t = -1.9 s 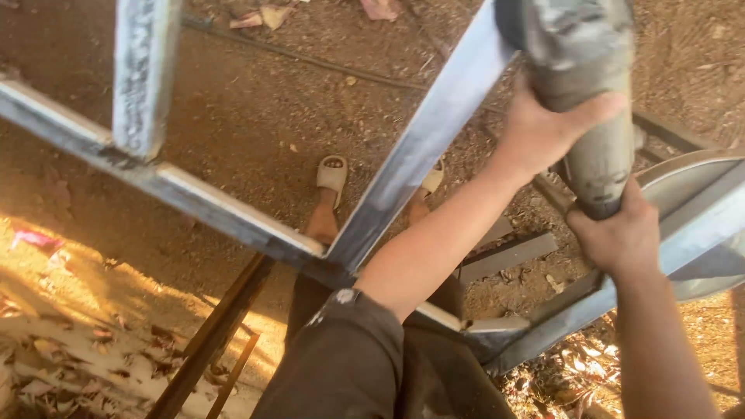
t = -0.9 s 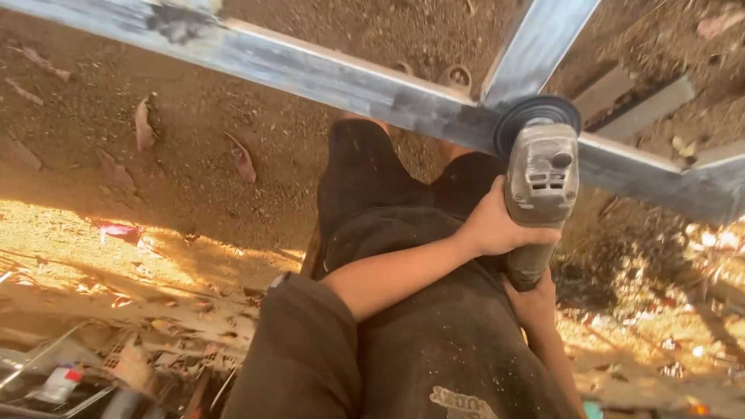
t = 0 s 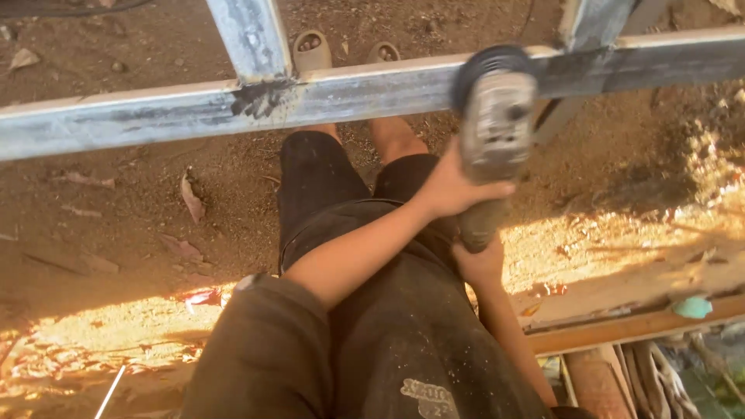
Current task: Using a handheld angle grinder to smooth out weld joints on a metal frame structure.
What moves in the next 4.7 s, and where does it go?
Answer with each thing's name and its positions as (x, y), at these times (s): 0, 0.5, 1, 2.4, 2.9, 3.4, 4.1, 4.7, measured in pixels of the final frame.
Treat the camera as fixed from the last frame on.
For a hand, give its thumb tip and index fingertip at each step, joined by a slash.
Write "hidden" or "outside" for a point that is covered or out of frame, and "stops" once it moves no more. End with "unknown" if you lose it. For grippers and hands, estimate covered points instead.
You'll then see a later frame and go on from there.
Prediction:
gray angle grinder: (494, 140) (499, 138) (486, 149) (396, 138) (341, 146) (350, 151) (289, 167) (328, 155)
left hand: (529, 186)/(491, 132) (530, 191)/(495, 140) (514, 201)/(478, 149) (393, 190)/(381, 137) (333, 200)/(321, 144) (336, 205)/(330, 148) (320, 204)/(301, 166) (351, 203)/(329, 155)
right hand: (458, 238)/(478, 229) (456, 237)/(473, 226) (450, 243)/(463, 230) (373, 243)/(393, 233) (332, 244)/(355, 236) (328, 247)/(351, 236) (329, 251)/(351, 232) (348, 252)/(368, 240)

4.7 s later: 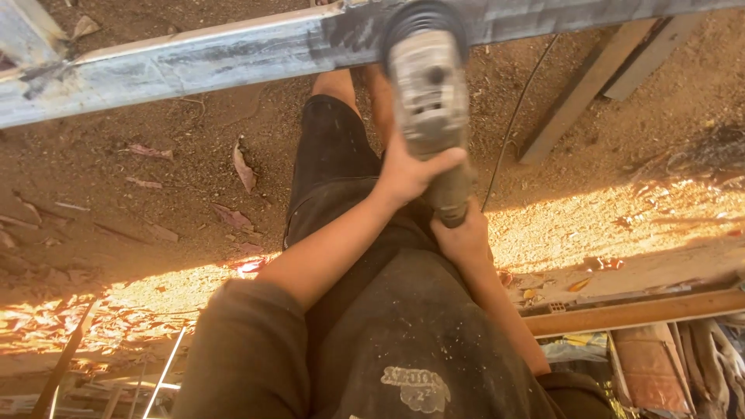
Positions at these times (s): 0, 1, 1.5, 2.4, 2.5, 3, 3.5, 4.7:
gray angle grinder: (432, 107) (383, 102) (386, 99) (183, 144) (173, 149) (290, 136) (322, 123) (129, 157)
left hand: (477, 154)/(446, 103) (335, 157)/(347, 105) (295, 148)/(336, 104) (192, 184)/(193, 154) (183, 186)/(182, 152) (211, 181)/(237, 131) (227, 171)/(276, 124) (56, 187)/(62, 147)
right hand: (439, 217)/(459, 205) (358, 213)/(381, 199) (341, 213)/(361, 196) (227, 247)/(249, 223) (213, 247)/(235, 223) (268, 235)/(292, 226) (289, 212)/(306, 207) (193, 242)/(216, 224)

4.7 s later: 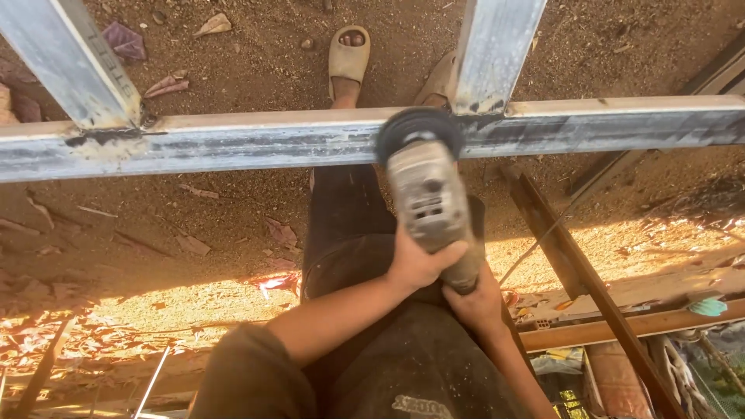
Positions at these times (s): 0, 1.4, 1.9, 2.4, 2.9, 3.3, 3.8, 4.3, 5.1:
gray angle grinder: (431, 200) (619, 91) (623, 56) (662, 26) (701, 5) (660, 7) (611, 44) (600, 118) (643, 165)
left hand: (481, 246)/(451, 199) (642, 167)/(581, 92) (649, 129)/(609, 64) (693, 105)/(645, 40) (736, 103)/(666, 33) (730, 89)/(653, 40) (643, 127)/(564, 115) (699, 145)/(592, 126) (716, 219)/(653, 165)
right hand: (444, 284)/(465, 266) (545, 214)/(570, 195) (666, 172)/(694, 142) (712, 143)/outside (736, 141)/outside (733, 136)/outside (716, 129)/outside (711, 184)/(729, 148) (640, 254)/(664, 226)

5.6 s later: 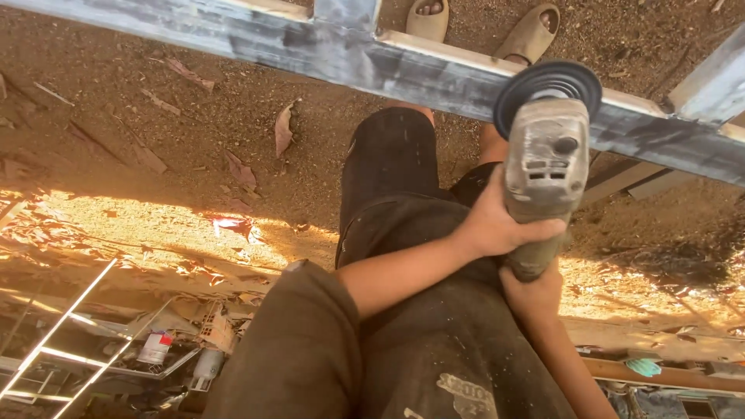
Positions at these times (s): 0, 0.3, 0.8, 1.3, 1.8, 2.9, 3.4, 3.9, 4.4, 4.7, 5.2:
gray angle grinder: (544, 169) (380, 119) (398, 129) (509, 163) (652, 215) (640, 222) (681, 219) (658, 216) (658, 224) (605, 200) (652, 212)
left hand: (555, 232)/(534, 165) (434, 164)/(411, 121) (453, 179)/(431, 139) (538, 231)/(527, 177) (657, 274)/(629, 208) (652, 282)/(632, 217) outside/(705, 220) (710, 283)/(683, 222) (695, 290)/(671, 223) (653, 273)/(639, 219) (712, 287)/(695, 228)
right hand: (500, 267)/(528, 253) (442, 222)/(465, 192) (446, 231)/(475, 207) (479, 262)/(505, 249) (524, 274)/(549, 266) (538, 290)/(564, 286) (578, 287)/(592, 281) (581, 288)/(600, 283) (552, 289)/(575, 284) (543, 285)/(564, 279) (565, 289)/(585, 276)

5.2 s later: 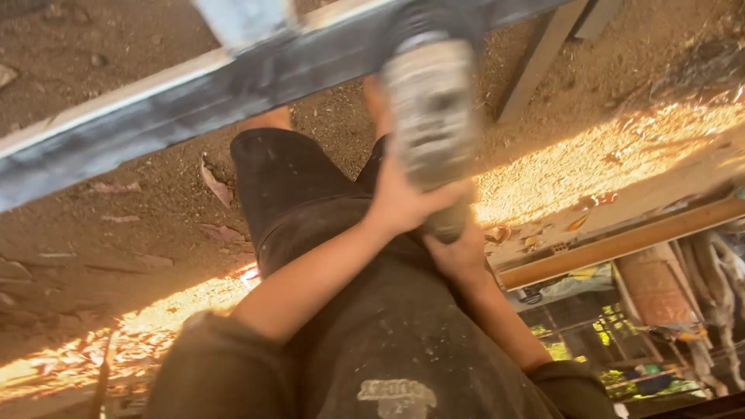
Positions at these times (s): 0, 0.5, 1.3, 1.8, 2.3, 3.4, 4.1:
gray angle grinder: (432, 116) (617, 43) (421, 109) outside outside outside outside
left hand: (477, 185)/(443, 123) (655, 114)/(590, 53) (484, 147)/(458, 118) outside outside outside outside
right hand: (426, 231)/(447, 204) (526, 185)/(542, 163) (507, 186)/(534, 140) (700, 145)/(720, 131) outside outside outside

